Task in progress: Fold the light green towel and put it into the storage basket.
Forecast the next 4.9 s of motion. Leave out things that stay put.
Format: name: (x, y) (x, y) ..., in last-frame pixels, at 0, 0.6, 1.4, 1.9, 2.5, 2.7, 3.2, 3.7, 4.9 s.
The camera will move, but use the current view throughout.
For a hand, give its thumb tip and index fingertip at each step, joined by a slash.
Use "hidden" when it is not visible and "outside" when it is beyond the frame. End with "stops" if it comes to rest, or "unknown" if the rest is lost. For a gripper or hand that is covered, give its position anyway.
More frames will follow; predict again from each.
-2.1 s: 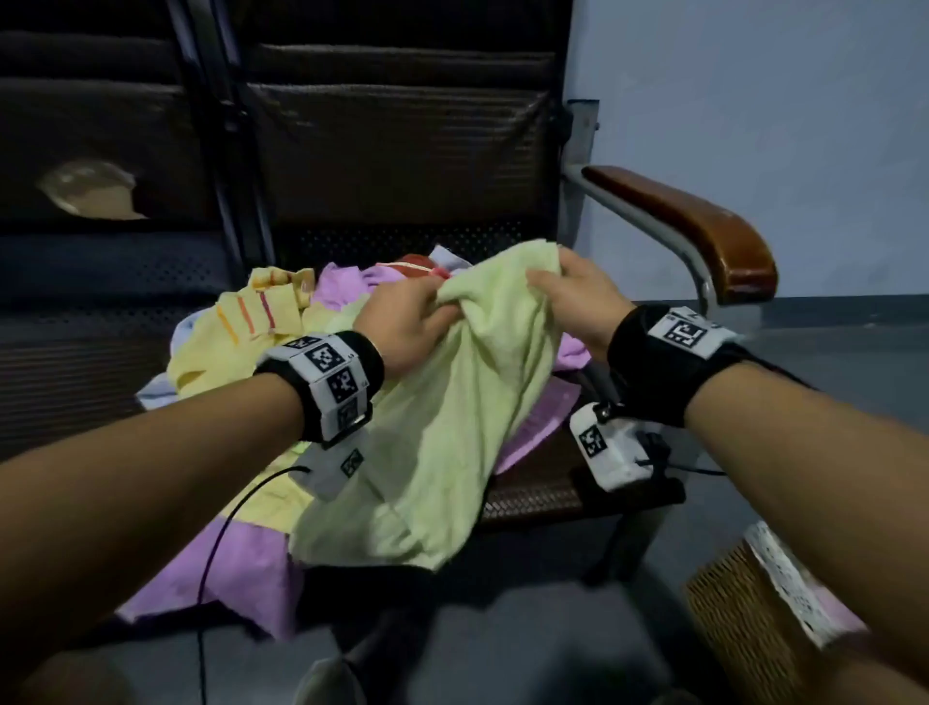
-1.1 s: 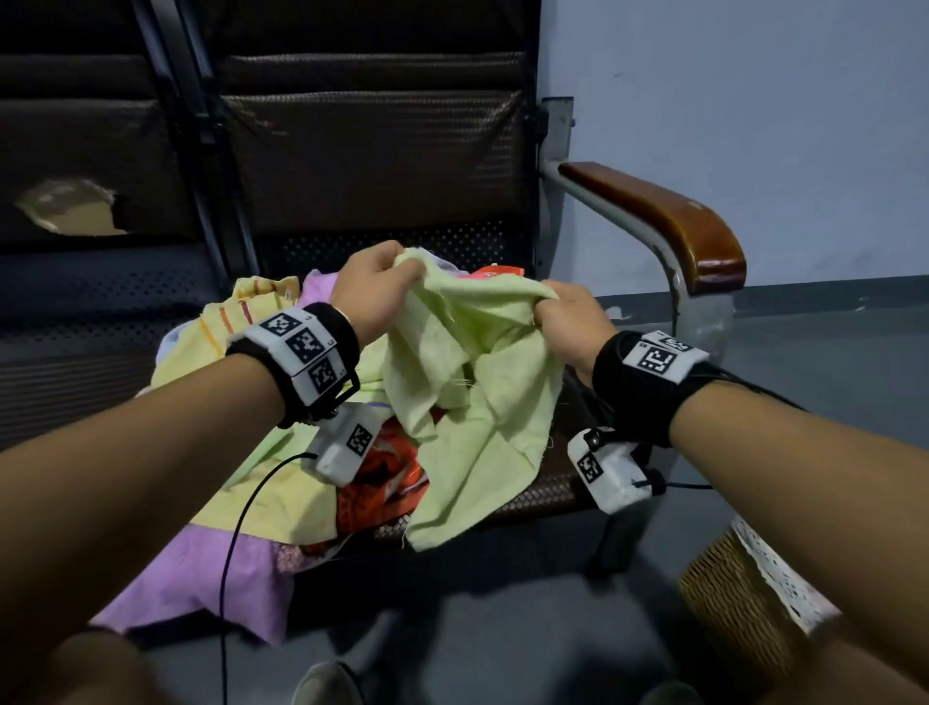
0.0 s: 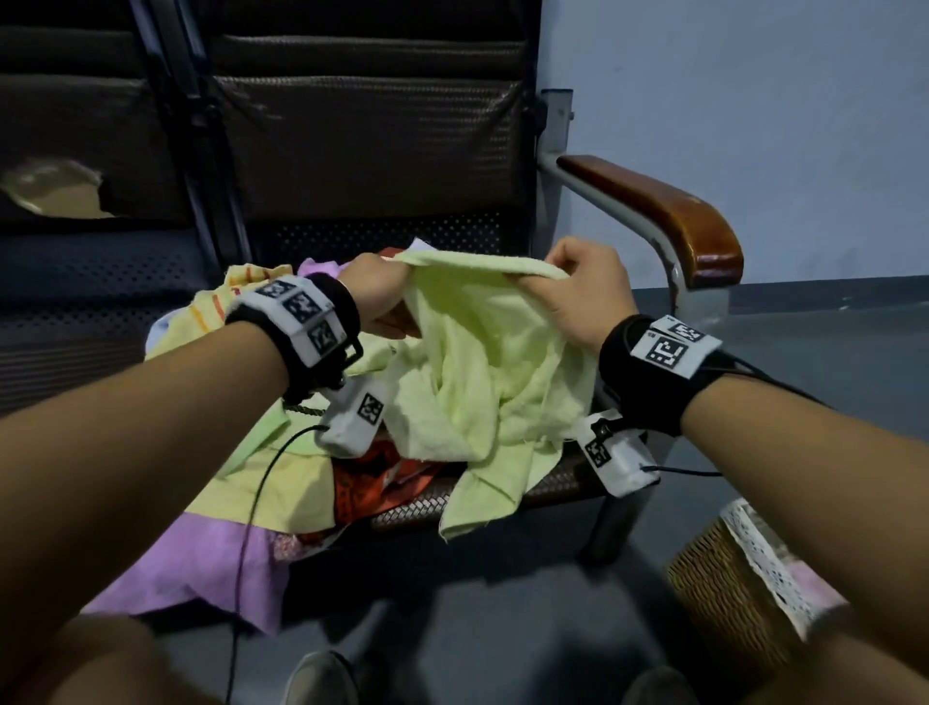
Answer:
plain light green towel: (486, 371) (480, 374) (484, 373) (468, 376) (474, 361) (484, 369) (474, 377) (480, 376) (476, 295)
left hand: (407, 268)/(421, 301) (417, 221)/(438, 218) (472, 242)/(449, 235) (360, 218)/(348, 218) (371, 228)/(370, 215) (401, 286)/(397, 251) (330, 277)/(355, 262) (331, 267)/(349, 257) (311, 76)/(305, 103)
right hand: (514, 272)/(543, 282) (526, 323)/(503, 319) (521, 280)/(531, 317) (490, 324)/(516, 327) (552, 284)/(554, 301) (546, 256)/(553, 289) (537, 304)/(557, 332) (560, 332)/(567, 321) (565, 162)/(593, 196)

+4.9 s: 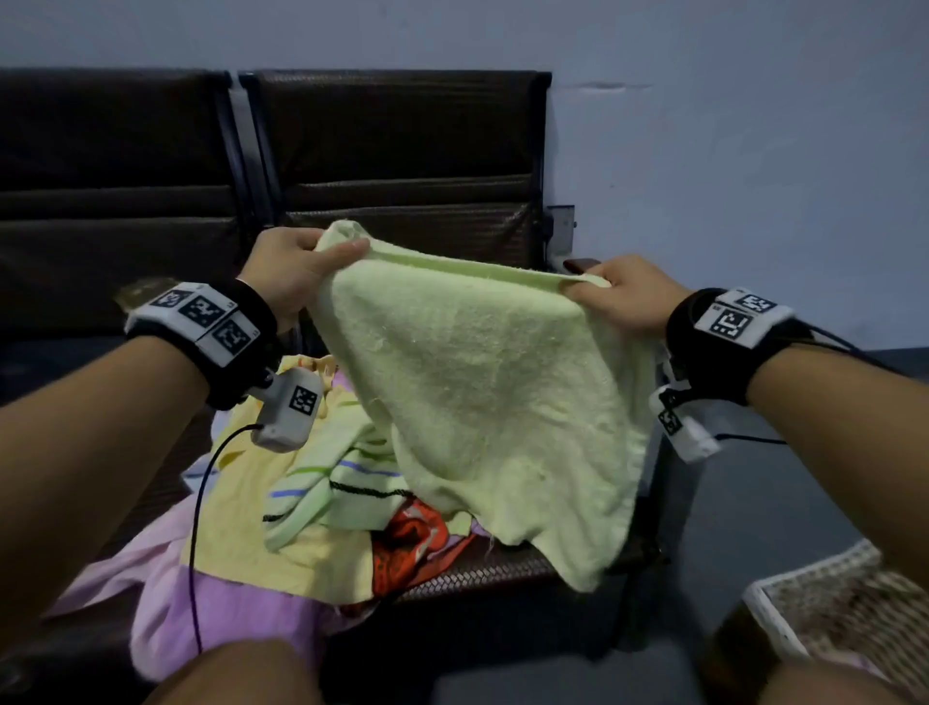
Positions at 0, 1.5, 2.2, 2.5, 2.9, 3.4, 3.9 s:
plain light green towel: (493, 392) (529, 338) (531, 473) (530, 456) (513, 431) (517, 426) (513, 445)
left hand: (372, 242)/(365, 255) (497, 226)/(499, 227) (486, 486)/(487, 479) (496, 419)/(483, 423) (473, 379)/(460, 378) (470, 452)/(479, 437) (475, 395)/(453, 395)
right hand: (562, 287)/(585, 313) (552, 257)/(563, 264) (564, 489)/(581, 494) (549, 437)/(566, 446) (532, 416)/(533, 398) (560, 456)/(562, 462) (553, 424)/(563, 433)

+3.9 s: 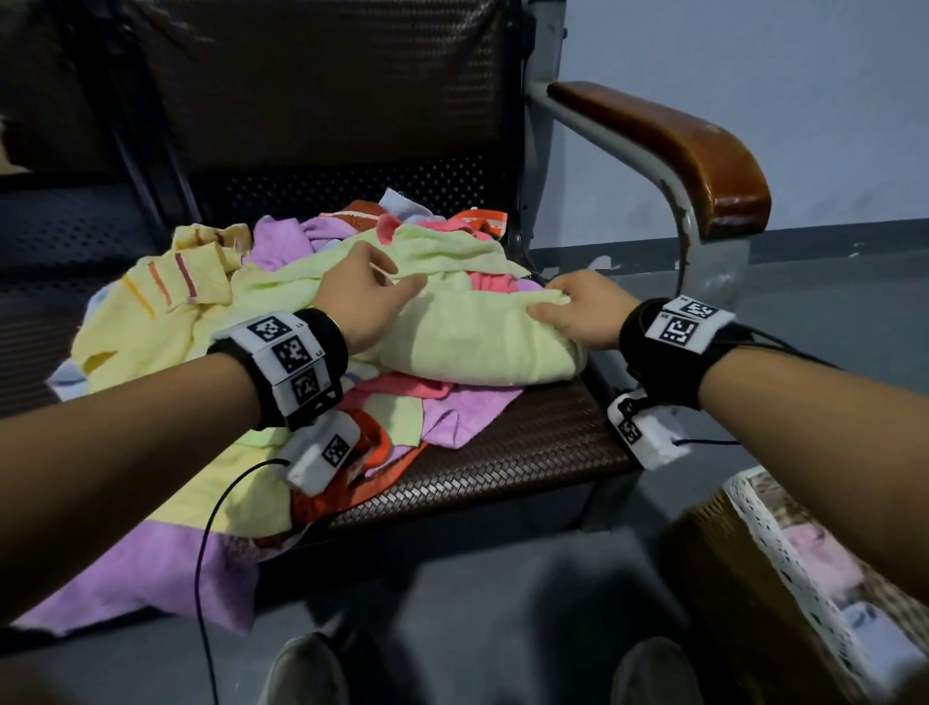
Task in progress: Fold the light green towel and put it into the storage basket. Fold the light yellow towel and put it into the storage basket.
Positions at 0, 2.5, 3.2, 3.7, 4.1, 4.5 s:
plain light green towel: (472, 334) outside outside hidden hidden hidden
pale yellow-green striped towel: (298, 291) (298, 291) (298, 291) (298, 291) (376, 290) (368, 280)
left hand: (425, 269)/(397, 270) outside/(918, 664) (641, 352)/(655, 355) (409, 355)/(392, 314) (386, 334)/(364, 321) (385, 320)/(362, 293)
right hand: (528, 305)/(540, 318) outside (650, 365)/(635, 375) (452, 358)/(451, 356) (413, 338)/(400, 278) (431, 235)/(423, 237)

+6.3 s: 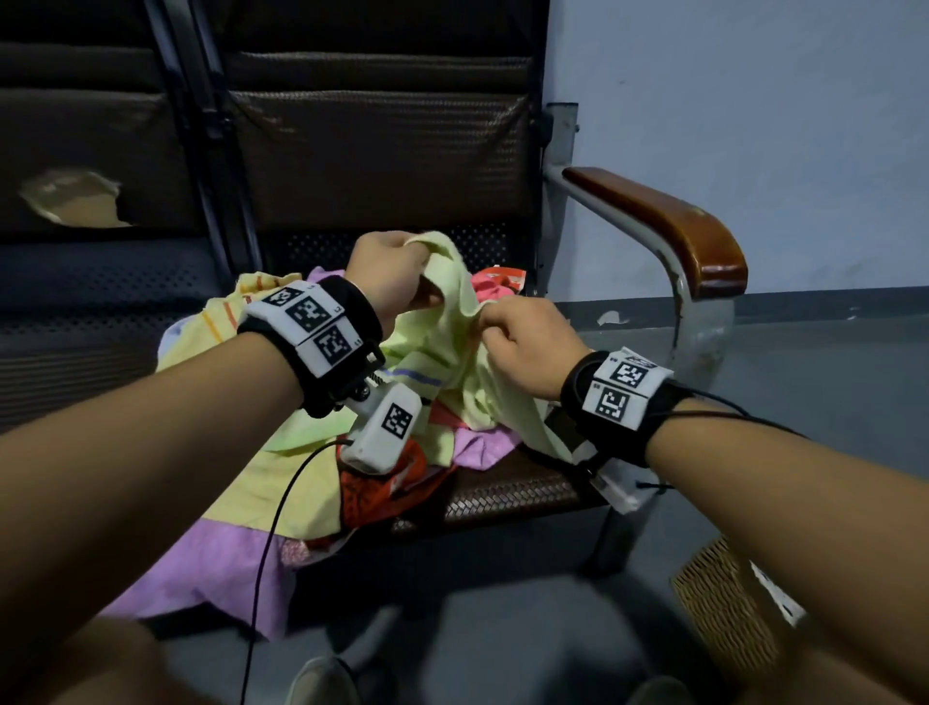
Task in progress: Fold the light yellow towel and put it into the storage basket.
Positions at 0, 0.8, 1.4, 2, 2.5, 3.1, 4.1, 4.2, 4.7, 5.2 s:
pale yellow-green striped towel: (450, 356) (438, 357) (430, 362) (432, 351) (423, 334) (455, 254) (484, 309) (488, 316) (489, 146) (490, 368)
left hand: (420, 256)/(444, 258) (426, 253)/(421, 256) (392, 252)/(372, 270) (319, 221)/(340, 234) (295, 192)/(315, 224) (316, 23)/(304, 67) (464, 190)/(491, 200) (480, 157)/(486, 179) outside (445, 358)/(440, 366)
right hand: (485, 331)/(471, 346) (446, 311)/(435, 349) (479, 382)/(502, 402) (492, 363)/(535, 370) (523, 276)/(551, 285) (559, 102)/(587, 140) (533, 184)/(478, 168) (518, 161)/(500, 184) (561, 43)/(562, 52) (546, 375)/(539, 380)

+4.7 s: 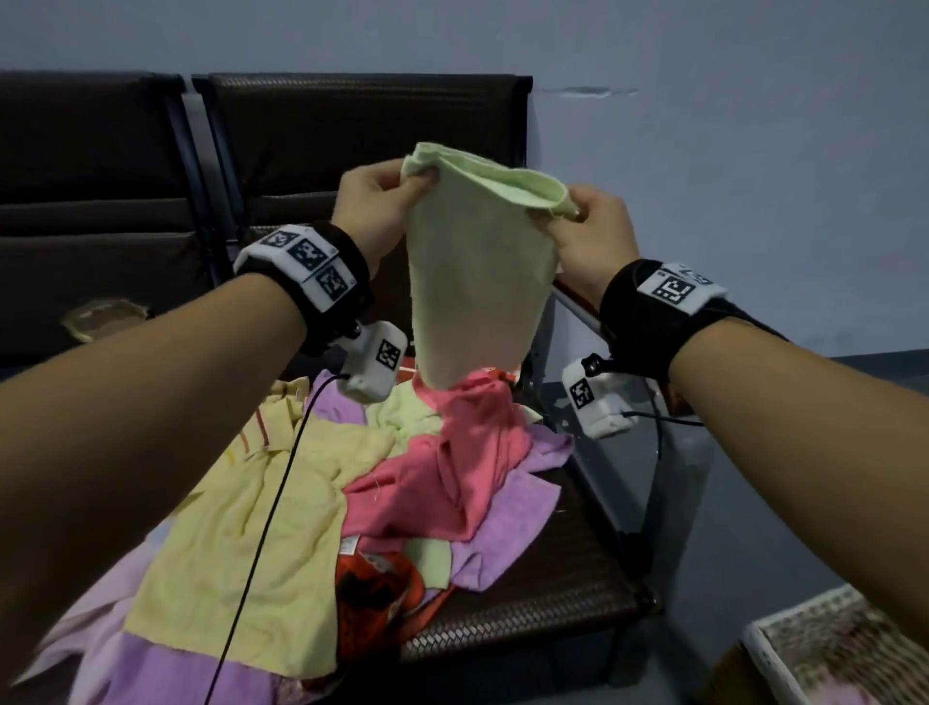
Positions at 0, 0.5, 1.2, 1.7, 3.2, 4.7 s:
pale yellow-green striped towel: (476, 269) (484, 503) (491, 491) (490, 499) (634, 521) outside
left hand: (432, 178)/(443, 181) (438, 480)/(433, 490) (449, 418)/(448, 424) (447, 531)/(455, 483) (599, 388)/(569, 345) (890, 702)/(876, 695)
right hand: (527, 212)/(528, 219) (537, 491)/(531, 494) (526, 440)/(531, 435) (522, 554)/(512, 492) (591, 453)/(584, 441) outside

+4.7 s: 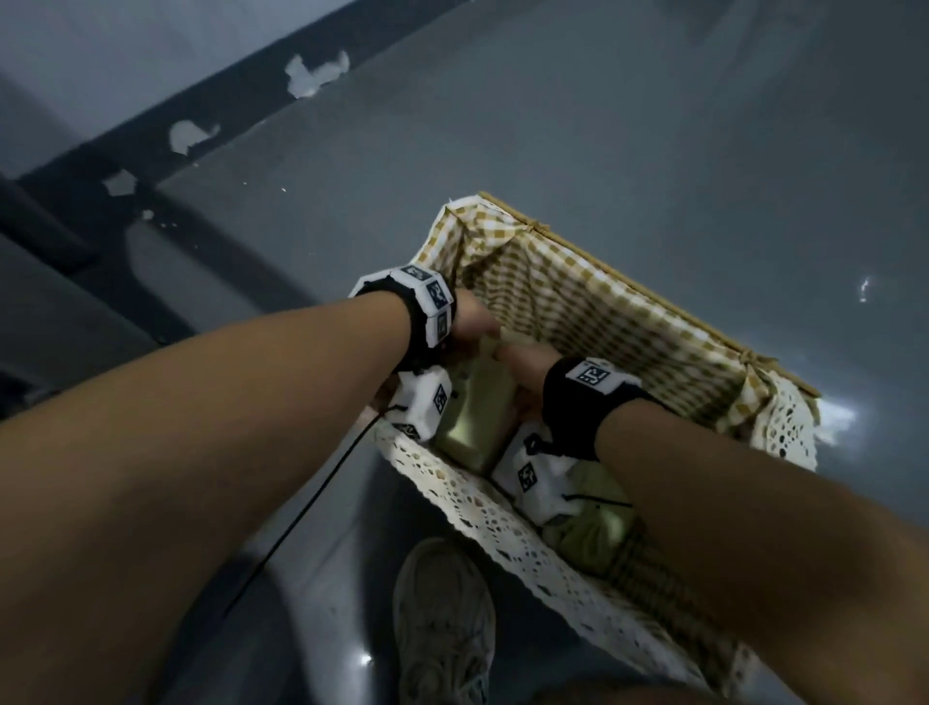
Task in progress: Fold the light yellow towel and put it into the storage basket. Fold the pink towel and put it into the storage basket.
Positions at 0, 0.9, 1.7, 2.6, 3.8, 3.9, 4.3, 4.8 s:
left hand: (498, 334)/(483, 339) outside outside unknown
right hand: (493, 349)/(495, 365) outside outside outside unknown

